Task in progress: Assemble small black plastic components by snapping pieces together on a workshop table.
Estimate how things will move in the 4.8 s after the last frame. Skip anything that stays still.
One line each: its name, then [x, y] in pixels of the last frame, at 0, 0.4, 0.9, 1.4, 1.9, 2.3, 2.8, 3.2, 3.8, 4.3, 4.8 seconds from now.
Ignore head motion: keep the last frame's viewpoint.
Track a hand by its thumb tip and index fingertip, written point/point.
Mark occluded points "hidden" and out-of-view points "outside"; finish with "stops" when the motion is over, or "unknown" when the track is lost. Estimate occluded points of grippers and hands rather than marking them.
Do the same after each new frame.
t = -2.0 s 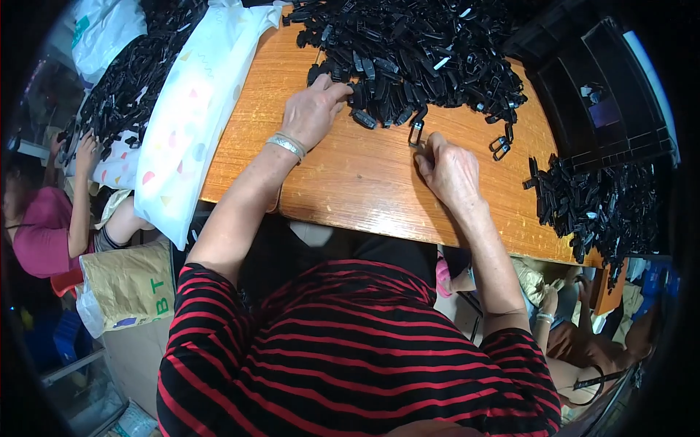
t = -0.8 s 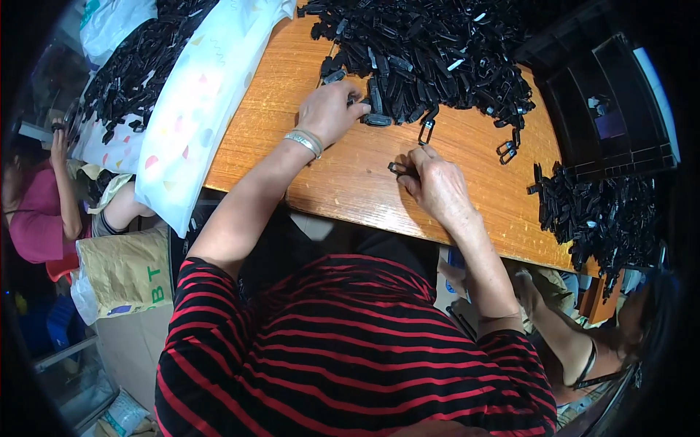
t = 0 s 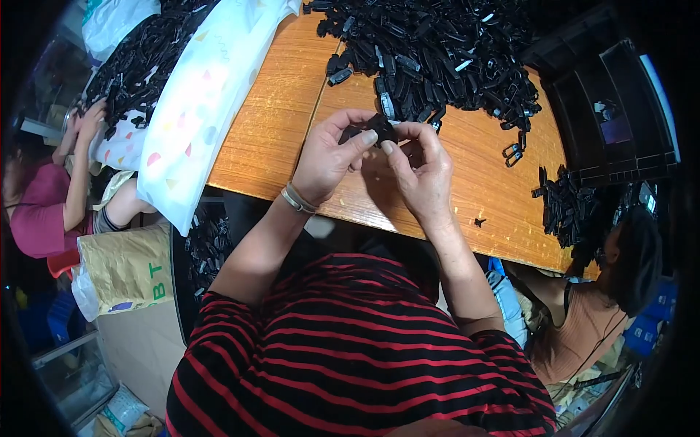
black plastic clip body: [375, 126] [374, 134] [358, 169] hidden hidden hidden hidden hidden hidden hidden hidden
black plastic loop frame: [435, 127] [435, 127] [435, 127] [433, 136] [420, 133] [406, 130] [392, 135] [399, 133] [383, 145] [383, 147] hidden
black plastic clip body: [388, 122] [388, 122] [388, 122] [388, 122] [390, 124] [390, 134] [377, 131] [373, 132] [371, 136] [372, 141] [371, 150]
left hand: [373, 134]/[377, 119] [378, 145]/[383, 125] [356, 151]/[367, 165] [273, 210]/[274, 198] [382, 128]/[388, 112] [390, 144]/[396, 120] [377, 141]/[379, 126] [369, 131]/[378, 118] [374, 146]/[378, 124] [377, 149]/[377, 122] [363, 144]/[374, 134]
right hand: [386, 145]/[394, 129] [378, 154]/[389, 136] [347, 184]/[362, 155] [444, 139]/[436, 127] [413, 160]/[410, 147] [408, 136]/[407, 122] [393, 146]/[393, 124] [393, 145]/[398, 124] [379, 154]/[382, 134] [381, 156]/[385, 136] [372, 163]/[386, 140]

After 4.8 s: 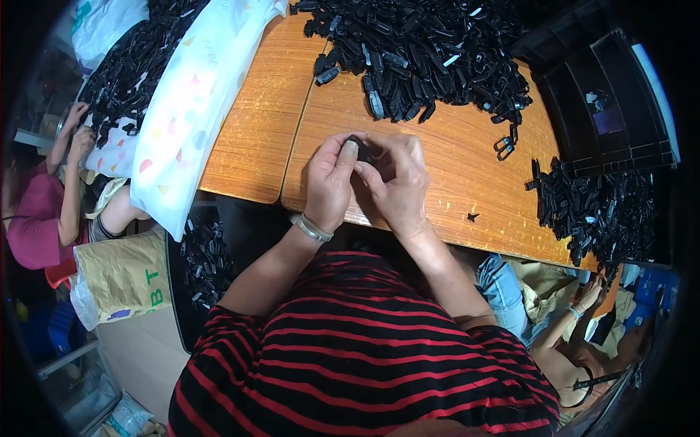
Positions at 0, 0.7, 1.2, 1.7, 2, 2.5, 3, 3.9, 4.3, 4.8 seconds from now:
black plastic clip body: [375, 104] [374, 101] [363, 119] [354, 110] [351, 113] [368, 125] [363, 126] [328, 188] hidden hidden
black plastic loop frame: hidden hidden [402, 142] [393, 141] [389, 151] [379, 126] [378, 128] hidden hidden hidden
left hand: [352, 143]/[363, 132] [371, 116]/[376, 114] [361, 125]/[357, 111] [363, 126]/[356, 107] [360, 126]/[359, 109] [370, 145]/[372, 129] [361, 133]/[363, 120] [319, 159]/[329, 180] [214, 237]/[211, 232] [326, 185]/[330, 175]
right hand: [362, 162]/[375, 138] [410, 136]/[410, 120] [407, 141]/[405, 133] [403, 141]/[398, 134] [397, 154]/[395, 142] [376, 135]/[382, 122] [377, 140]/[382, 122] [342, 196]/[352, 173] [508, 128]/[522, 122] [483, 99]/[494, 96]

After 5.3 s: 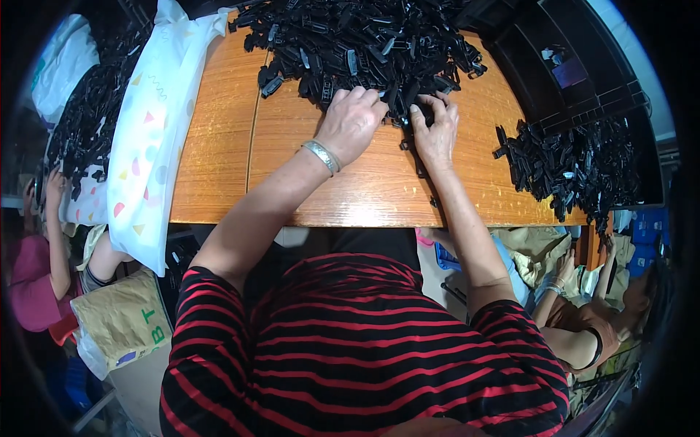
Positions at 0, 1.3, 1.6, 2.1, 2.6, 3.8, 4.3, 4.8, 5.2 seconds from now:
black plastic clip body: hidden hidden [329, 147] [340, 147] [339, 146] [336, 172] hidden hidden hidden
black plastic loop frame: hidden [400, 143] [373, 154] [360, 143] [352, 138] hidden hidden hidden hidden
black plastic clip body: hidden hidden [331, 126] [331, 126] [331, 126] [331, 126] [340, 123] [337, 133] [345, 138]
black plastic loop frame: hidden hidden hidden hidden hidden [387, 145] [387, 142] [374, 156] [355, 141]
left hand: [376, 116]/[381, 109] [360, 121]/[370, 107] [322, 155]/[326, 133] [341, 158]/[328, 147] [335, 157]/[337, 147] [327, 156]/[340, 157] [340, 130]/[332, 123] [340, 141]/[333, 129] [342, 145]/[343, 130]
right hand: [413, 107]/[424, 96] [397, 150]/[403, 130] [379, 160]/[390, 154] [360, 152]/[367, 141] [349, 149]/[352, 138] [323, 189]/[337, 157] [388, 148]/[396, 135] [378, 166]/[386, 158] [358, 152]/[361, 134]

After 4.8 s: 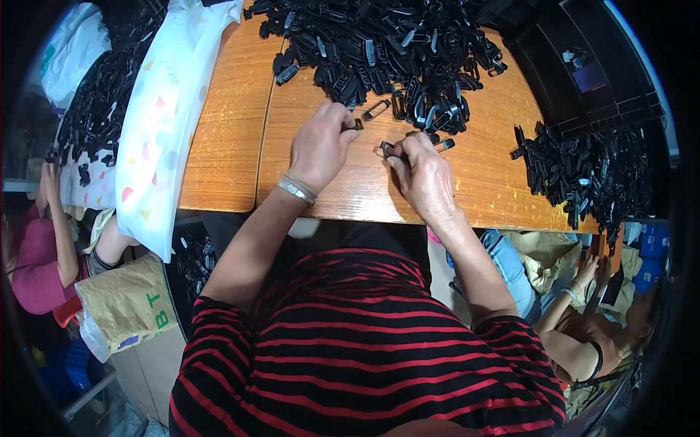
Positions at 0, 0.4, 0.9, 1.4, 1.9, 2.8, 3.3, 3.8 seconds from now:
black plastic clip body: [353, 125] [361, 130] [352, 143] [345, 159] hidden hidden hidden hidden
black plastic loop frame: [390, 150] [372, 133] [363, 147] hidden hidden hidden hidden hidden
black plastic loop frame: [375, 110] [375, 110] [375, 110] [375, 110] [373, 111] [353, 116] [350, 121] hidden
black plastic clip body: hidden hidden hidden hidden hidden [338, 112] [338, 115] [338, 145]
black plastic clip body: hidden hidden hidden hidden hidden [321, 164] [320, 171] [315, 190]
left hand: [355, 132]/[349, 120] [358, 136]/[360, 121] [359, 151]/[361, 132] [340, 136]/[353, 148] [333, 86]/[345, 77] [336, 118]/[335, 104] [339, 124]/[340, 109] [321, 129]/[340, 133]
right hand: [393, 160]/[402, 152] [374, 144]/[378, 126] [359, 158]/[368, 139] [337, 175]/[343, 152] [381, 124]/[376, 117] [358, 132]/[360, 112] [351, 133]/[357, 114] [331, 161]/[332, 124]

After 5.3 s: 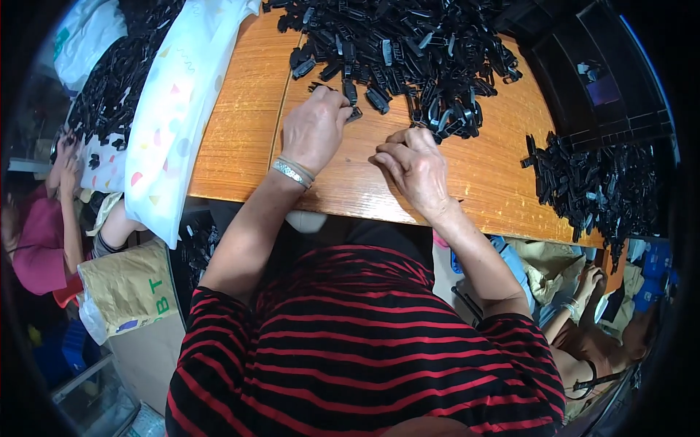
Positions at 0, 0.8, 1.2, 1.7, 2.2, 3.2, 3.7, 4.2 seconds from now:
black plastic clip body: [353, 114] [364, 123] [360, 132] [363, 159] hidden hidden hidden hidden
black plastic loop frame: [378, 160] [382, 126] [373, 138] hidden hidden hidden hidden hidden
black plastic loop frame: [425, 136] [425, 136] [425, 136] [425, 136] [417, 128] [396, 149] [367, 118] [358, 118]
black plastic clip body: [320, 87] [320, 87] [320, 87] [320, 87] [320, 87] [329, 111] [354, 121] [352, 117]
left hand: [348, 113]/[341, 107] [360, 132]/[362, 116] [356, 140]/[359, 124] [359, 143]/[368, 154] [325, 99]/[329, 109] [349, 121]/[334, 106] [364, 137]/[358, 123] [351, 128]/[352, 112]
right hand: [378, 159]/[385, 147] [382, 140]/[387, 123] [372, 150]/[379, 138] [351, 174]/[362, 145] [415, 147]/[420, 131] [407, 155]/[410, 143] [371, 125]/[378, 114] [367, 130]/[372, 113]

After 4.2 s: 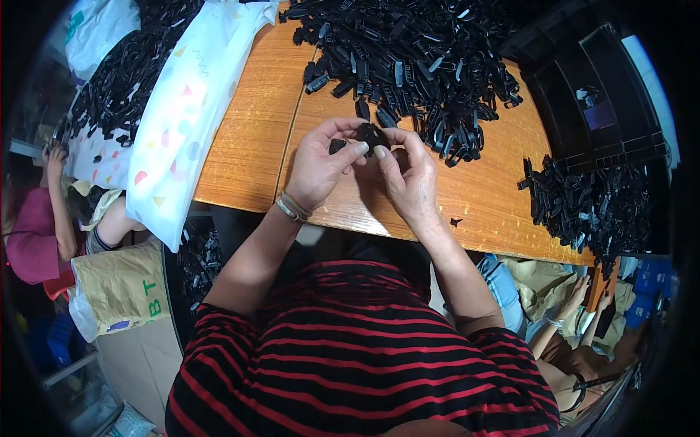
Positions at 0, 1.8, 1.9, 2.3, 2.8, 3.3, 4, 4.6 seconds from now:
black plastic clip body: [362, 109] [362, 109] [362, 109] [359, 122] [365, 125] [375, 131] [371, 147] hidden
black plastic loop frame: hidden [416, 120] [416, 124] [395, 148] [392, 168] [394, 135] [380, 155] hidden
left hand: [363, 145]/[365, 129] [315, 155]/[319, 143] [326, 141]/[333, 129] [360, 114]/[362, 107] [360, 128]/[352, 116] [374, 137]/[374, 123] [373, 154]/[380, 138] [379, 133]/[380, 131]
right hand: [378, 148]/[384, 132] [420, 133]/[425, 127] [421, 135]/[425, 128] [401, 158]/[400, 143] [399, 171]/[403, 163] [394, 145]/[399, 131] [372, 163]/[385, 141] [397, 153]/[405, 136]

